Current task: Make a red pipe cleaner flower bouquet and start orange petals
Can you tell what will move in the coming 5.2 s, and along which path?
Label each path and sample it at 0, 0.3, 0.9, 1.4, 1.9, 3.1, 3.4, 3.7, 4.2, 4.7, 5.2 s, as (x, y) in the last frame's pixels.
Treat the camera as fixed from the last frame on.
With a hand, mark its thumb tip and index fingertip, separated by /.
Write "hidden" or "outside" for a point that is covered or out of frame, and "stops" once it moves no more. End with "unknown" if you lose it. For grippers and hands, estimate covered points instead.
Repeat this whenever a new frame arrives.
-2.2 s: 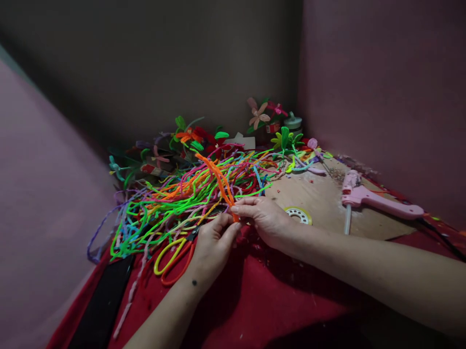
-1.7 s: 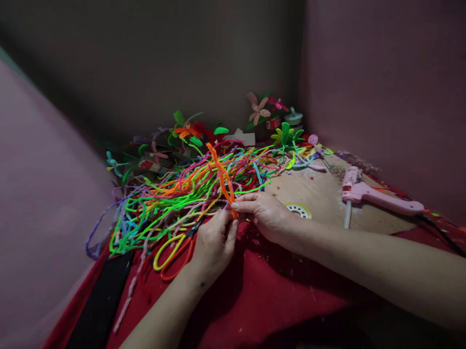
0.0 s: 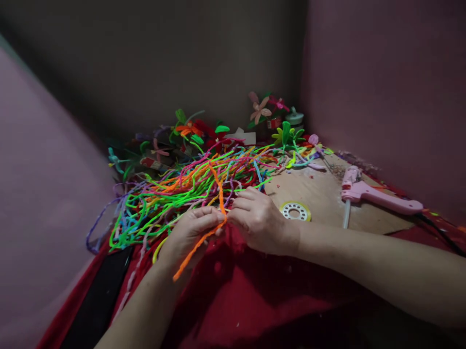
orange pipe cleaner: (222, 219) (220, 212) (216, 210) (213, 212) (225, 220) (215, 208) (213, 205) (204, 198) (209, 183) (222, 188) (230, 195)
scissors with yellow and red handles: (160, 250) (160, 250) (160, 250) (160, 250) (160, 250) (160, 250) (171, 247) (176, 245) (184, 243) (183, 253) (213, 229)
left hand: (224, 214)/(221, 224) (219, 219)/(223, 211) (216, 212)/(213, 222) (214, 214)/(209, 226) (220, 219)/(216, 229) (205, 208)/(206, 211) (200, 216)/(207, 216) (189, 209)/(192, 199) (182, 243)/(183, 242) (178, 257)/(183, 246) (205, 239)/(215, 219)
right hand: (232, 217)/(232, 224) (224, 214)/(225, 221) (222, 216)/(223, 224) (225, 215)/(224, 222) (226, 218)/(226, 226) (229, 209)/(232, 209) (233, 208)/(233, 206) (231, 201)/(233, 199) (233, 187)/(237, 186) (245, 189)/(246, 186) (250, 192)/(252, 188)

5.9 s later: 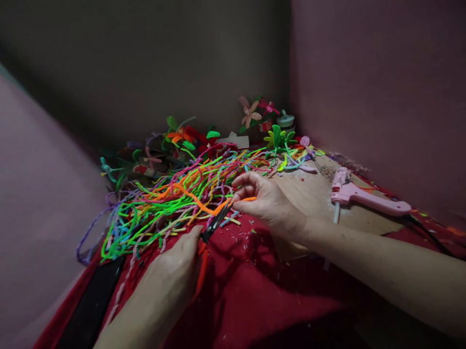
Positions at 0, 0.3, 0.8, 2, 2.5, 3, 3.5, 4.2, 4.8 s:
orange pipe cleaner: (216, 211) (217, 212) (218, 215) (225, 215) (224, 214) (220, 217) stops
scissors with yellow and red handles: (204, 240) (204, 241) (203, 243) hidden (207, 240) (206, 243) (205, 245) (208, 252) (197, 245)
left hand: (192, 252)/(203, 229) (190, 252)/(203, 228) (183, 258)/(201, 231) unknown
right hand: (234, 206)/(235, 188) (233, 208)/(234, 189) (232, 210)/(233, 193) stops

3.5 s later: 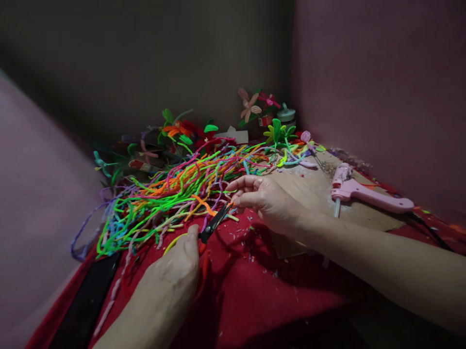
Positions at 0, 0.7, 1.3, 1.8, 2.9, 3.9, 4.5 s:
orange pipe cleaner: (216, 212) (215, 215) (219, 214) (213, 201) (213, 215) (210, 209) (215, 198)
scissors with yellow and red handles: (202, 241) (204, 249) (193, 242) (181, 260) (173, 267) (173, 267) (183, 268)
left hand: (189, 253)/(198, 232) (190, 261)/(208, 236) (188, 257)/(198, 235) (179, 255)/(185, 243) (207, 212)/(203, 222) (196, 207)/(197, 202) (176, 270)/(171, 280)
right hand: (236, 204)/(230, 192) (236, 206)/(230, 190) (235, 204)/(232, 189) (237, 195)/(240, 183) (221, 220)/(226, 225) (223, 217)/(222, 216) (226, 208)/(225, 207)

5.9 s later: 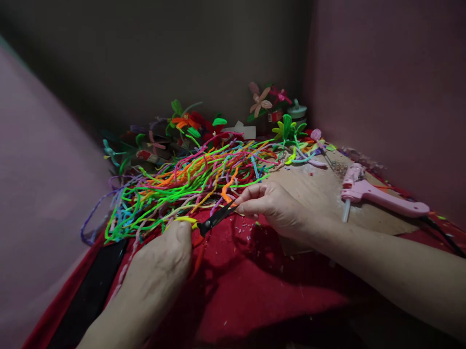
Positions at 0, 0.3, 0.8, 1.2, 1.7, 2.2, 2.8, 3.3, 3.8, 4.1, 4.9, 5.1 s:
orange pipe cleaner: (228, 198) (228, 199) (228, 200) (228, 200) (229, 201) (227, 201) (226, 201) (225, 204) (230, 194) (226, 194) (225, 207) (227, 211)
scissors with yellow and red handles: (199, 231) (199, 231) (198, 231) (201, 230) (201, 230) (202, 232) (201, 230) (201, 230) (198, 247) (196, 252) stops
left hand: (174, 243)/(182, 247) (172, 243)/(179, 249) (170, 243)/(178, 249) (175, 241)/(182, 248) (173, 242)/(184, 246) (176, 247)/(188, 247) (173, 242)/(183, 249) (171, 244)/(186, 244) (181, 253)/(189, 259) (198, 231)/(202, 217) (215, 195)/(216, 204) (221, 201)/(221, 209)
right hand: (241, 213)/(241, 213) (241, 213)/(242, 213) (242, 212)/(244, 211) (241, 214)/(243, 213) (241, 216)/(244, 212) (242, 212)/(247, 212) (241, 214)/(240, 212) (240, 214)/(240, 211) (240, 199)/(242, 198) (241, 200)/(241, 197) (231, 216)/(232, 218) (227, 213)/(225, 222)

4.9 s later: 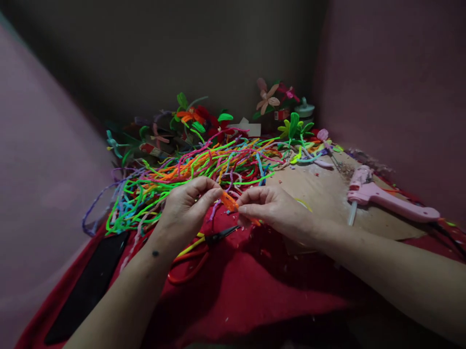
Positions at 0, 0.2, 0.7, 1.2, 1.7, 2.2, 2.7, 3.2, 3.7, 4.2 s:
orange pipe cleaner: (231, 203) (233, 207) (237, 208) (234, 212) (239, 219) (240, 221) (241, 227) (243, 229) (242, 214) (247, 205)
left hand: (221, 190)/(222, 199) (226, 196)/(226, 205) (230, 194)/(235, 203) (236, 206)/(235, 205) (242, 204)/(240, 206) (240, 204)/(238, 209) (235, 202)/(234, 210) (243, 206)/(241, 211) (240, 199)/(237, 200) (253, 212)/(254, 225)
right hand: (237, 212)/(237, 214) (233, 208)/(231, 218) (234, 210)/(235, 218) (233, 209)/(240, 219) (233, 215)/(240, 227) (234, 222)/(239, 228) (233, 216)/(231, 227) (234, 224)/(236, 232) (232, 213)/(238, 219) (239, 196)/(242, 200)

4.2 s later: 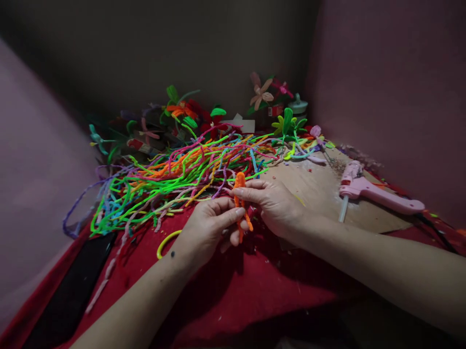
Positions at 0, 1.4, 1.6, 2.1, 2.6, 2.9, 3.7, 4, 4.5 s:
orange pipe cleaner: (240, 202) (236, 210) (236, 210) (234, 213) (235, 212) (238, 204) (229, 195) stops
left hand: (247, 208)/(247, 222) (237, 205)/(235, 214) (236, 206)/(233, 212) (236, 208)/(233, 215) (235, 209)/(234, 215) (243, 214)/(241, 221) (220, 200)/(216, 204) (221, 206)/(220, 205) (219, 206)/(218, 205)
right hand: (232, 192)/(235, 196) (228, 202)/(228, 204) (231, 200)/(228, 208) (228, 209)/(226, 209) (229, 208)/(222, 207) (231, 197)/(232, 203) (230, 199)/(229, 204) (229, 202)/(231, 208) (229, 205)/(229, 210)

